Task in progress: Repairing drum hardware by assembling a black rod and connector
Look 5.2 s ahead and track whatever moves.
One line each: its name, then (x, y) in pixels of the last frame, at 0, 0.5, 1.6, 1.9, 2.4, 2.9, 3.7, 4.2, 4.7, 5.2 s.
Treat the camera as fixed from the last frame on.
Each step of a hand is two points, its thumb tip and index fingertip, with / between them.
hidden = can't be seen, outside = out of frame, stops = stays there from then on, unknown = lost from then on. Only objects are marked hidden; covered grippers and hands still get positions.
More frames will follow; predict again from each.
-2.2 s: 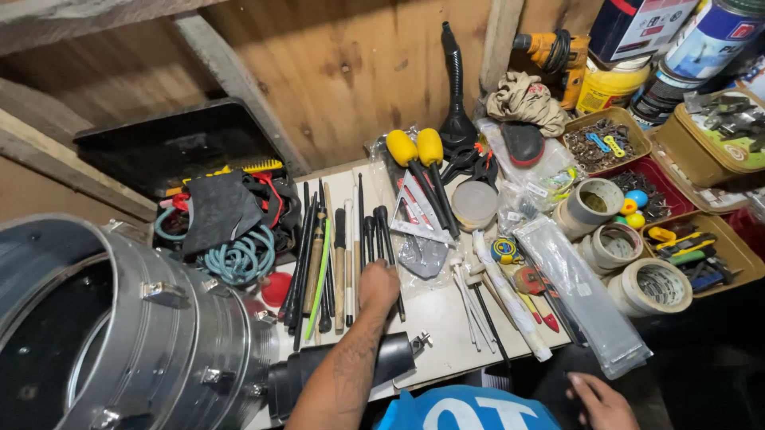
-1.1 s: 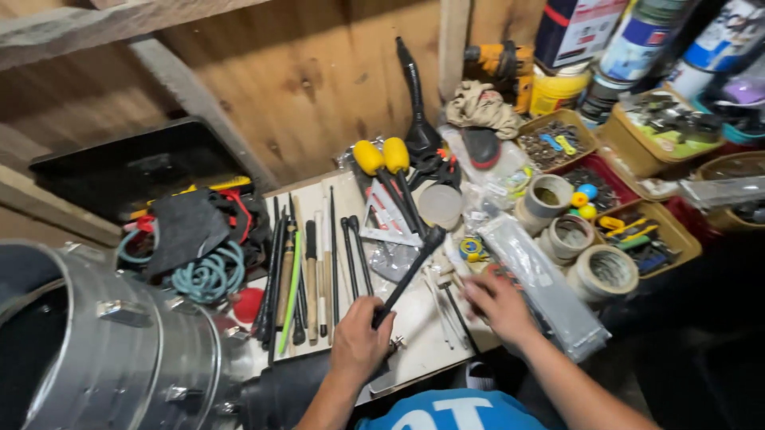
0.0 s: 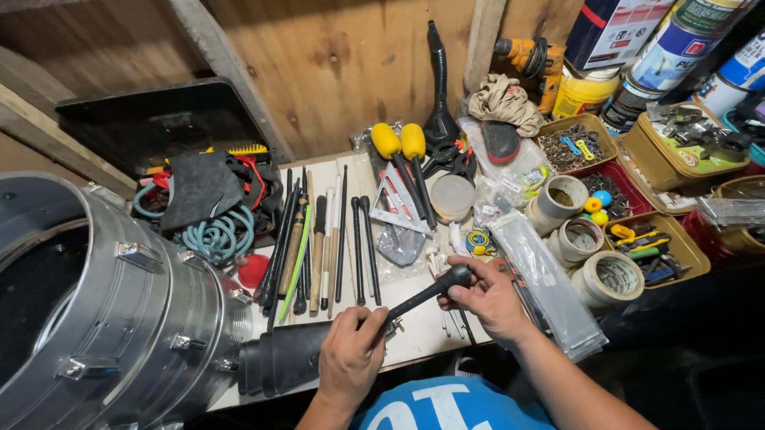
black drum mallet with round wrapped head: (396, 315) (394, 324) (396, 344) (401, 338) (396, 342) (395, 345) (401, 332) (400, 343) (401, 338) (396, 333)
left hand: (381, 326)/(383, 310) (400, 331)/(398, 312) (396, 329)/(416, 344) (405, 338)/(409, 331) (399, 330)/(414, 342) (395, 330)/(409, 349) (401, 337)/(403, 343) (401, 333)/(413, 356) (403, 334)/(413, 352) (407, 339)/(397, 316)
right hand: (452, 292)/(450, 262) (449, 298)/(444, 269) (438, 291)/(432, 283) (442, 294)/(446, 259) (448, 286)/(450, 262) (446, 291)/(448, 265) (456, 288)/(454, 287) (457, 290)/(456, 278) (453, 296)/(453, 276) (452, 302)/(455, 272)

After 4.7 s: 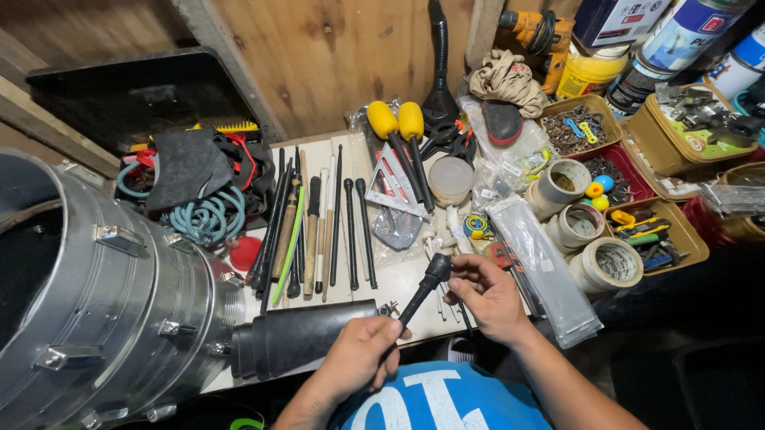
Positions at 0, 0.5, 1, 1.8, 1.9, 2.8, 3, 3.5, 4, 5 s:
black drum mallet with round wrapped head: (398, 327) (393, 322) (392, 323) (390, 322) (390, 323) (409, 328) (413, 321) (345, 311) (375, 304) (379, 313)
left hand: (400, 323)/(409, 340) (404, 328)/(394, 305) (404, 329)/(395, 306) (402, 326)/(396, 307) (405, 333)/(394, 306) (413, 333)/(414, 327) (413, 319)/(419, 331) (346, 283)/(352, 294) (380, 304)/(381, 297) (381, 321)/(378, 299)
right hand: (451, 284)/(452, 264) (451, 290)/(454, 259) (453, 292)/(455, 262) (460, 282)/(459, 272) (459, 283)/(459, 273) (473, 284)/(475, 285) (471, 290)/(472, 297) (539, 235)/(525, 241) (455, 267)/(449, 266) (453, 279)/(454, 265)

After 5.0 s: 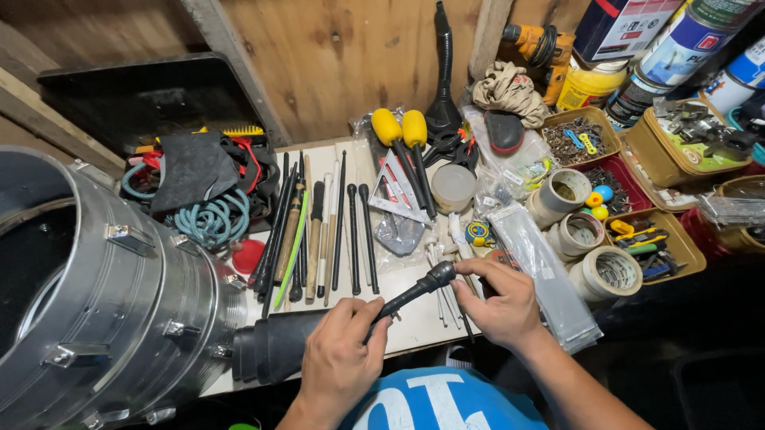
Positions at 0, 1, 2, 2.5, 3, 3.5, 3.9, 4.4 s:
black drum mallet with round wrapped head: (382, 314) (385, 312) (391, 322) (395, 327) (392, 323) (398, 329) stops
left hand: (384, 322)/(382, 300) (378, 322)/(377, 310) (384, 330)/(388, 312) (392, 335)/(396, 315) (392, 334)/(394, 310) (393, 337)/(393, 317) (395, 340)/(399, 324) (392, 341)/(394, 320)
right hand: (456, 282)/(457, 268) (461, 297)/(461, 280) (477, 301)/(467, 295) (472, 299)/(474, 281) (474, 299)/(474, 293) (469, 303)/(471, 289) (470, 301)/(473, 291) (472, 306)/(477, 308)

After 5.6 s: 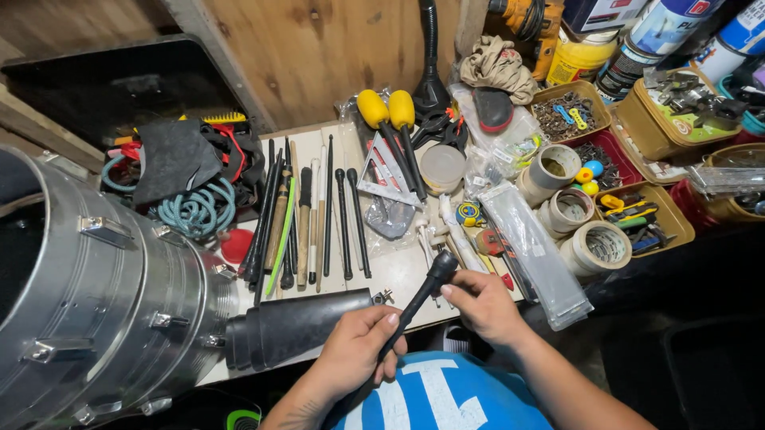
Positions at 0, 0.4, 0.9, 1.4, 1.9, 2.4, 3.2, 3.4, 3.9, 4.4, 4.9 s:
black drum mallet with round wrapped head: (398, 331) (397, 329) (425, 280) (429, 291) (440, 293) (461, 292) (474, 309) (477, 313) (472, 315) (472, 313) (465, 312)
left hand: (397, 314)/(408, 328) (404, 298)/(414, 310) (378, 303)/(400, 304) (401, 321)/(411, 322) (418, 321)/(418, 348) (455, 348)/(448, 339) (430, 272)/(415, 244) (424, 274)/(415, 252) (409, 282)/(408, 260) (407, 278)/(407, 263) (404, 273)/(402, 262)
right hand: (443, 289)/(445, 295) (441, 269)/(436, 269) (509, 212)/(511, 223) (479, 243)/(483, 239) (465, 243)/(454, 230) (480, 238)/(458, 225) (442, 304)/(436, 275) (441, 308)/(439, 277) (440, 310)/(443, 277) (456, 304)/(448, 273) (450, 303)/(445, 272)

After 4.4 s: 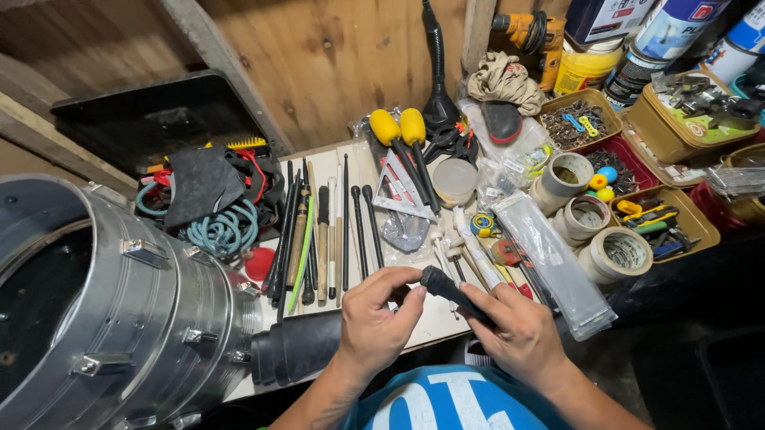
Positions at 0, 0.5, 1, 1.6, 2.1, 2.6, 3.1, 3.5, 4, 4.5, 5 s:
black drum mallet with round wrapped head: (489, 322) (482, 322) (477, 325) (477, 326) (469, 324) (472, 329) (469, 330) (477, 323) (472, 328) (478, 326) (484, 329)
left hand: (423, 289)/(422, 274) (420, 285)/(417, 274) (416, 288)/(415, 281) (416, 283)/(418, 280) (408, 279)/(410, 291) (410, 285)/(412, 290) (412, 284)/(415, 293) (409, 282)/(409, 270) (417, 285)/(419, 281) (422, 292)/(419, 278) (416, 297)/(417, 294)
right hand: (472, 314)/(464, 283) (467, 313)/(460, 282) (461, 315)/(456, 286) (463, 314)/(456, 284) (456, 318)/(448, 286) (442, 321)/(441, 298) (445, 320)/(446, 291) (446, 318)/(448, 289) (446, 320)/(453, 294) (446, 313)/(452, 291) (449, 323)/(451, 297)

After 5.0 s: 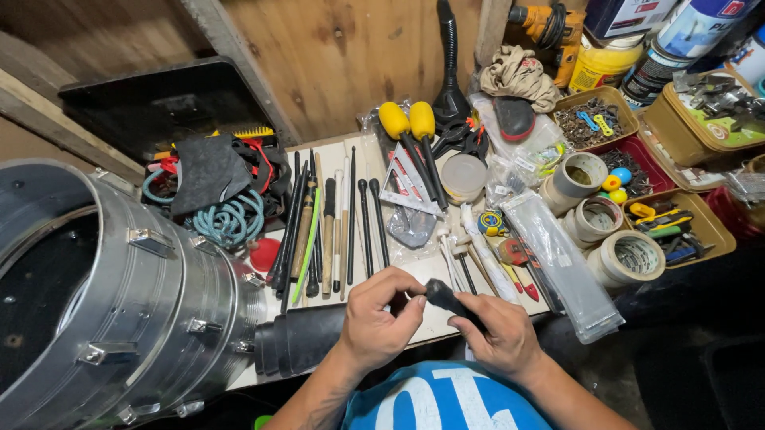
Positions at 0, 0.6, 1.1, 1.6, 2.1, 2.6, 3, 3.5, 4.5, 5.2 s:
black drum mallet with round wrapped head: (489, 330) (494, 332) (494, 334) (492, 344) (494, 338) (549, 327) (513, 329) (489, 319) (485, 298) (528, 282)
left hand: (422, 295)/(423, 293) (429, 317)/(430, 307) (413, 325)/(413, 318) (414, 297)/(422, 292) (442, 288)/(440, 290) (463, 328)/(463, 324) (463, 278)/(458, 259) (446, 285)/(442, 287) (440, 285)/(451, 260) (509, 245)/(510, 242)
right hand: (453, 321)/(456, 296) (462, 326)/(458, 303) (462, 343)/(456, 317) (472, 313)/(472, 339) (472, 306)/(468, 320) (528, 252)/(503, 265) (492, 289)/(476, 308) (468, 288)/(462, 289) (450, 255)/(453, 257) (494, 231)/(486, 240)

